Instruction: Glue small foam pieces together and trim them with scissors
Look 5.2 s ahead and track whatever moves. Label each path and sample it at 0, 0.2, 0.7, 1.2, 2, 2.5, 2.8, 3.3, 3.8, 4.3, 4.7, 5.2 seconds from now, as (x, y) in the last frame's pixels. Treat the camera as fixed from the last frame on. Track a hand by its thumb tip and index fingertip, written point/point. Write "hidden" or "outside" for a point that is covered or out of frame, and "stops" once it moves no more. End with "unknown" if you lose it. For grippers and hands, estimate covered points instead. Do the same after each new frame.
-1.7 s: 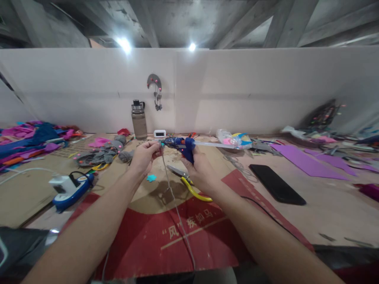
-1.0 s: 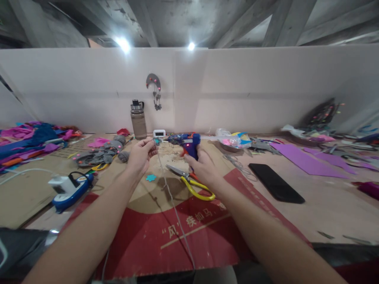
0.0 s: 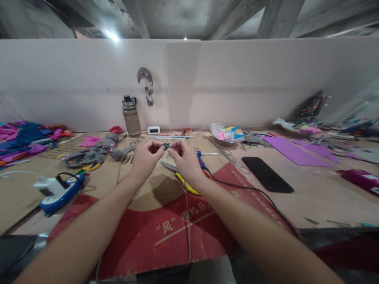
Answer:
blue hot glue gun: (200, 160) (200, 160) (200, 160) (200, 160) (200, 160) (200, 160) (200, 160) (200, 160) (200, 160) (200, 160) (197, 152) (193, 142)
small teal foam piece wrapped in grey yarn: (166, 147) (167, 148) (168, 149) (170, 150) (171, 152) (170, 151) (170, 153) (171, 155) (170, 158) (156, 142) (131, 129) (149, 134)
left hand: (164, 148)/(164, 147) (168, 148)/(166, 147) (169, 150)/(167, 148) (171, 152)/(170, 150) (173, 153)/(173, 151) (172, 151)/(172, 150) (172, 151)/(173, 152) (170, 154)/(174, 155) (171, 158)/(170, 158) (156, 142)/(154, 143) (131, 130)/(130, 131) (146, 136)/(146, 135)
right hand: (170, 150)/(172, 149) (173, 148)/(172, 150) (173, 148)/(173, 151) (173, 149)/(175, 151) (175, 150)/(173, 147) (175, 150)/(175, 151) (175, 152)/(175, 152) (175, 153)/(176, 155) (174, 156)/(173, 152) (168, 160)/(164, 164) (173, 163)/(170, 167) unknown

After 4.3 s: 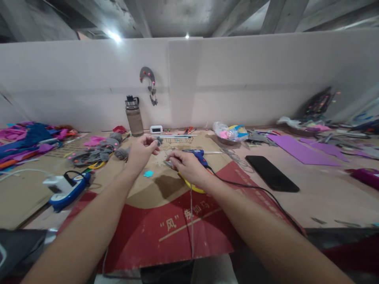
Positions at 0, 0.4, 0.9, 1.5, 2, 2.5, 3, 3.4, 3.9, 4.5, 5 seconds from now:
blue hot glue gun: (198, 156) (196, 149) (194, 139) (191, 129) (181, 136) (179, 137) (179, 137) (179, 137) (190, 135) (200, 159) (200, 159)
small teal foam piece wrapped in grey yarn: (159, 141) (134, 128) (152, 133) (156, 137) (155, 137) (157, 138) (157, 138) (157, 139) (153, 135) (163, 141) (168, 145)
left hand: (158, 141)/(157, 141) (135, 129)/(133, 130) (149, 135)/(149, 134) (155, 138)/(152, 141) (154, 138)/(153, 140) (156, 138)/(154, 140) (156, 139)/(154, 140) (156, 139)/(154, 140) (152, 137)/(152, 135) (162, 144)/(164, 141) (167, 146)/(168, 143)

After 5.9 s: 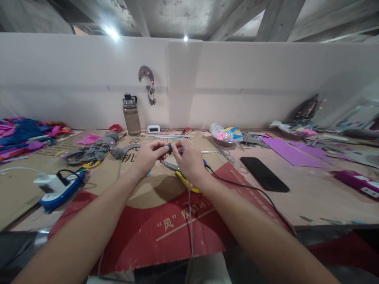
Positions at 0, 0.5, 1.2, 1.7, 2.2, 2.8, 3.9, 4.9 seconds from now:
small teal foam piece wrapped in grey yarn: (169, 148) (172, 149) (173, 151) (174, 155) (169, 151) (170, 149) (168, 149) (170, 146)
left hand: (169, 148)/(170, 150) (170, 151)/(170, 151) (169, 152)/(176, 149) (174, 157)/(175, 155) (170, 151)/(168, 150) (170, 152)/(168, 150) (168, 149)/(167, 149) (169, 147)/(169, 148)
right hand: (173, 145)/(174, 149) (175, 145)/(176, 150) (177, 145)/(178, 152) (177, 145)/(179, 154) (172, 149)/(173, 155) (172, 151)/(172, 158) (172, 152)/(173, 155) (171, 147)/(177, 152)

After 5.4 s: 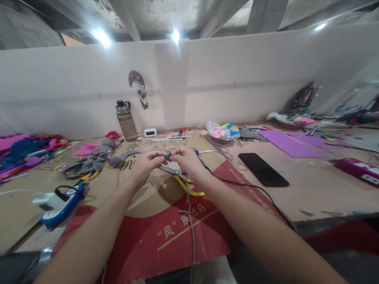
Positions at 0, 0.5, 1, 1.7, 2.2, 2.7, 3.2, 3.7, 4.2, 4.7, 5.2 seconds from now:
blue hot glue gun: (198, 155) (198, 155) (198, 155) (198, 155) (198, 155) (187, 156) (178, 138) (173, 144) stops
small teal foam piece wrapped in grey yarn: (168, 155) (164, 155) (165, 156) (159, 153) (151, 146) (146, 143) stops
left hand: (166, 158)/(169, 156) (165, 156)/(164, 157) (166, 156)/(166, 158) (159, 152)/(159, 155) (150, 146)/(151, 148) (145, 144)/(145, 147) (142, 145)/(143, 150) (145, 146)/(145, 149) (147, 146)/(148, 150) (145, 146)/(147, 148) (144, 145)/(145, 148)
right hand: (170, 157)/(174, 156) (169, 159)/(170, 152) (168, 154)/(169, 156) (169, 154)/(167, 155) (168, 162)/(168, 174) (192, 163)/(193, 162) (179, 151)/(178, 146) (174, 155)/(172, 149) (172, 157)/(170, 150) (172, 157)/(170, 148) (173, 156)/(172, 147)

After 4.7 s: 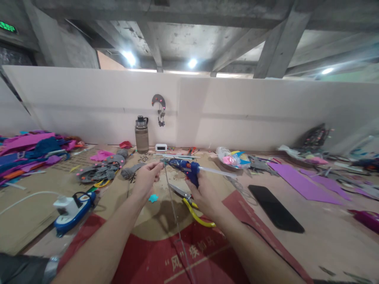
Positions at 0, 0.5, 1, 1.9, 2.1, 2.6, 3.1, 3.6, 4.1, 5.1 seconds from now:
blue hot glue gun: (189, 169) (190, 168) (199, 175) (205, 185) stops
small teal foam piece wrapped in grey yarn: (165, 162) (164, 161) (164, 161) (171, 165) (172, 165) (173, 167) (173, 169) (175, 170) (173, 172) (172, 172)
left hand: (164, 164)/(164, 165) (163, 163)/(162, 165) (163, 163)/(162, 164) (170, 167)/(171, 166) (171, 168)/(171, 166) (173, 171)/(173, 170) (174, 171)/(174, 169) (176, 175)/(176, 170) (176, 173)/(174, 173) (173, 172)/(173, 174)
right hand: (189, 180)/(186, 170) (189, 179)/(188, 169) (201, 178)/(206, 181) (176, 165)/(176, 169) (177, 165)/(177, 169) (178, 165)/(177, 171) (178, 166)/(178, 171) (179, 167)/(179, 173) (178, 168)/(177, 175) (176, 171)/(176, 176)

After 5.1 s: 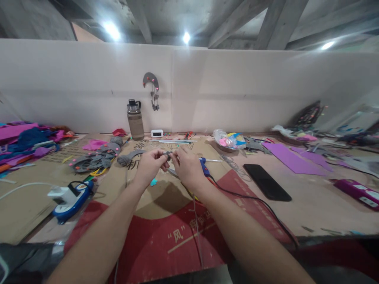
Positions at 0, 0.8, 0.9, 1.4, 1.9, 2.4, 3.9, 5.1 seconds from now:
blue hot glue gun: (204, 165) (204, 165) (204, 165) (204, 165) (204, 165) (204, 165) (183, 143) (179, 148)
small teal foam piece wrapped in grey yarn: (168, 156) (171, 160) (172, 161) (170, 158) (171, 160) (168, 155) (156, 146) (155, 144)
left hand: (170, 156)/(170, 158) (172, 160)/(173, 157) (173, 161)/(172, 160) (171, 158)/(169, 156) (173, 159)/(170, 159) (168, 154)/(167, 155) (157, 147)/(156, 150) (156, 146)/(155, 148)
right hand: (172, 155)/(173, 159) (173, 158)/(174, 160) (173, 159)/(173, 161) (173, 156)/(172, 157) (174, 157)/(174, 154) (173, 155)/(172, 161) (184, 156)/(183, 153) (182, 159)/(180, 153)

